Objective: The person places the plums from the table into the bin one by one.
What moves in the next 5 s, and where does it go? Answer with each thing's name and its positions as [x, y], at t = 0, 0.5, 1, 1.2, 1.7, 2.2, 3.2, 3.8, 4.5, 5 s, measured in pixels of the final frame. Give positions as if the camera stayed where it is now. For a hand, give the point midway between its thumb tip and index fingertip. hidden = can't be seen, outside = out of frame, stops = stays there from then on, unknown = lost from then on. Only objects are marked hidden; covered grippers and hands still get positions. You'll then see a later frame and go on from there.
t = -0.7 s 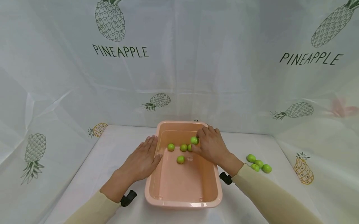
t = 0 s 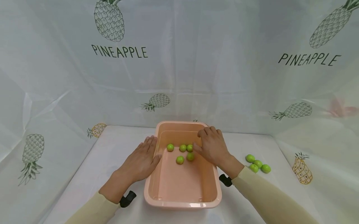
green plum: [266, 169] [266, 169] [266, 169] [266, 169] [265, 168] [266, 168] [248, 151] [226, 143] [198, 141] [177, 156]
right hand: [199, 141] [228, 142] [269, 159] [274, 166] [272, 171] [273, 174] [255, 153] [233, 144] [201, 142] [180, 157]

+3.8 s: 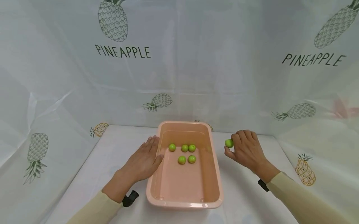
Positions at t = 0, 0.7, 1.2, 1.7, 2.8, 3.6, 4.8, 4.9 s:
green plum: [229, 144] [200, 141] [180, 156] [173, 175] stops
right hand: [236, 145] [204, 143] [182, 157] [179, 154] [206, 142] [273, 155] [262, 172] [261, 172]

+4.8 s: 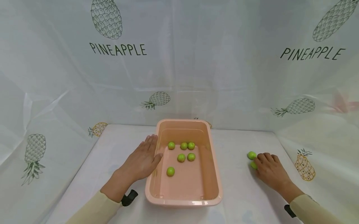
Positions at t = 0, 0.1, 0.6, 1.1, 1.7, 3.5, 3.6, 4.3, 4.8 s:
green plum: [254, 165] [254, 165] [247, 161] [242, 154] [236, 150] [196, 134] [191, 138] [181, 149] [194, 199]
right hand: [261, 168] [261, 168] [254, 162] [249, 156] [243, 152] [201, 137] [195, 140] [183, 151] [185, 150]

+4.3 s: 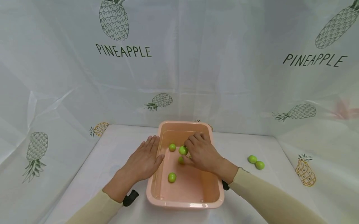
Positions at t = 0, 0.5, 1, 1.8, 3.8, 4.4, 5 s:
green plum: [183, 151] [195, 201] stops
green plum: [260, 165] [260, 165] [260, 165] [260, 165] [261, 164] [261, 159] [228, 137]
right hand: [185, 153] [187, 152] [190, 150] [225, 138] [268, 170] [267, 164] [233, 140]

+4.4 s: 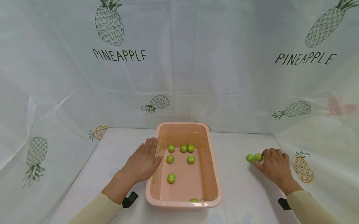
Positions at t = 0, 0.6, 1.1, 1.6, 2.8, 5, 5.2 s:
green plum: [259, 157] [224, 136] [188, 148] [184, 150] [189, 165] stops
green plum: [250, 158] [250, 158] [250, 158] [250, 158] [250, 158] [247, 154] [243, 151]
right hand: [264, 162] [230, 139] [192, 150] [187, 153] [205, 139] [252, 158] [248, 155]

